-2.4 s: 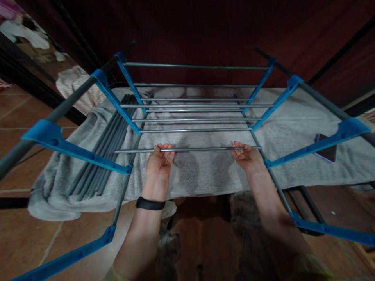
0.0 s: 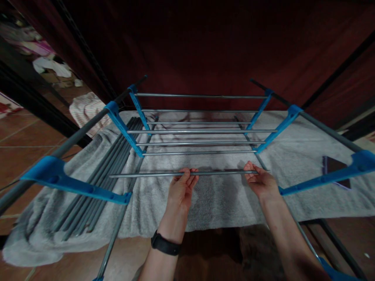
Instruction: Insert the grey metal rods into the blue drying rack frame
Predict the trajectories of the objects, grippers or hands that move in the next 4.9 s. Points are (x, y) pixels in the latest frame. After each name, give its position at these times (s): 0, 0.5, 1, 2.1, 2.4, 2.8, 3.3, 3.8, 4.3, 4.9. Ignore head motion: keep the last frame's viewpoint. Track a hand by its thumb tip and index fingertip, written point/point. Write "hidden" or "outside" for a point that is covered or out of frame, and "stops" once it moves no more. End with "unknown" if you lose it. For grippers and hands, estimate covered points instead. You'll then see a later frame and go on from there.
grey metal rod: (187, 173) (196, 175) (202, 175) (207, 179) (206, 179) (218, 177) (214, 176) (214, 175) (213, 178) (209, 178)
left hand: (190, 171)/(186, 170) (195, 172)/(192, 172) (202, 175)/(200, 173) (206, 183)/(211, 177) (208, 183)/(212, 178) (204, 183)/(209, 180) (201, 181)/(207, 180) (200, 181)/(204, 178) (206, 185)/(211, 181) (206, 183)/(211, 178)
right hand: (253, 169)/(254, 163) (237, 169)/(239, 166) (231, 170)/(232, 168) (237, 168)/(239, 167) (233, 171)/(235, 168) (238, 167)/(242, 167) (237, 171)/(241, 166) (235, 170)/(238, 167) (235, 171)/(237, 168) (233, 170)/(235, 169)

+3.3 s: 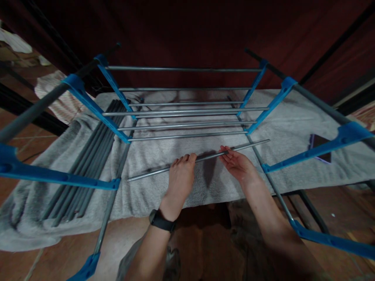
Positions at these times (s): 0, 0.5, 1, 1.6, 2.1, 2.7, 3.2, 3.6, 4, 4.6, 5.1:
grey metal rod: (203, 158) (203, 157) (202, 160) (198, 161) (196, 160) (191, 160) (190, 159) (190, 159) (188, 161) stops
right hand: (226, 152)/(230, 148) (224, 151)/(227, 149) (224, 152)/(226, 149) (222, 152)/(224, 150) (228, 153)/(230, 149) (227, 152)/(230, 149) (228, 150)/(231, 149) (232, 152)/(234, 148) (235, 150)/(237, 147) (238, 150)/(241, 147) (239, 150)/(241, 147)

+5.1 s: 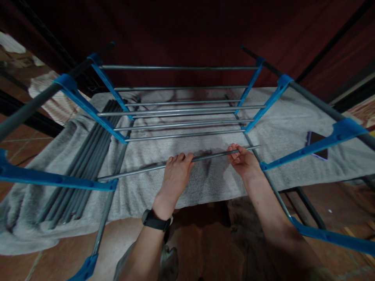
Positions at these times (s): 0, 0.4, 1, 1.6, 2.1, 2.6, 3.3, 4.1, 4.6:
grey metal rod: (186, 161) (186, 161) (188, 162) (186, 161) (185, 161) (186, 162) (195, 159) (201, 158) (209, 154)
left hand: (192, 164)/(192, 161) (190, 163)/(190, 162) (190, 164)/(191, 165) (188, 164)/(189, 162) (189, 163)/(190, 161) (192, 165)/(193, 161) (185, 163)/(186, 161) (187, 164)/(189, 161) (179, 163)/(180, 161)
right hand: (236, 148)/(238, 145) (240, 149)/(242, 145) (259, 149)/(254, 144) (260, 150)/(256, 144) (255, 148)/(253, 145) (236, 149)/(237, 146) (237, 148)/(239, 145) (222, 150)/(224, 148) (229, 148)/(231, 145)

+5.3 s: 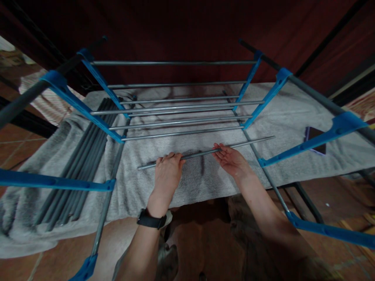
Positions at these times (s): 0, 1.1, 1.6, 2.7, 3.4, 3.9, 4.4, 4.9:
grey metal rod: (210, 151) (215, 149) (215, 149) (219, 148) (216, 148) (215, 149) (213, 149) (211, 150)
left hand: (183, 161)/(182, 160) (174, 159)/(176, 157) (176, 158)/(175, 154) (163, 151)/(162, 145) (156, 147)/(158, 146) (152, 147)/(161, 147) (160, 147)/(166, 147) (172, 149)/(173, 147)

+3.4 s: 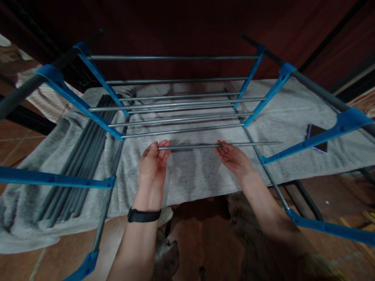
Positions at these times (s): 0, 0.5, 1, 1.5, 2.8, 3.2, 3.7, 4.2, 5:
grey metal rod: (217, 145) (216, 146) (214, 147) (212, 147) (203, 146) (200, 147) (199, 147) (196, 147) (190, 147)
left hand: (156, 145)/(158, 144) (152, 144)/(161, 144) (160, 144)/(166, 144) (172, 147)/(173, 145) (169, 144)/(169, 143) (175, 146)/(174, 145) (177, 147)/(178, 146) (174, 143)/(176, 145) (178, 144)/(177, 145)

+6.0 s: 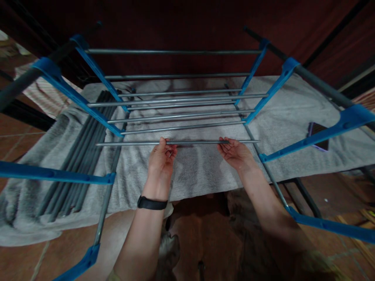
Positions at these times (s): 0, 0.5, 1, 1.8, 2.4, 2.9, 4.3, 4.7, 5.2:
grey metal rod: (182, 143) (181, 143) (177, 144) (174, 144) (173, 144) (175, 144) (166, 145) (164, 145) (159, 145)
left hand: (163, 136)/(167, 141) (164, 137)/(165, 141) (173, 141)/(172, 142) (170, 141)/(170, 142) (174, 142)/(174, 142) (171, 142)/(171, 142) (169, 142)/(168, 143) (169, 142)/(166, 144) (163, 141)/(162, 143)

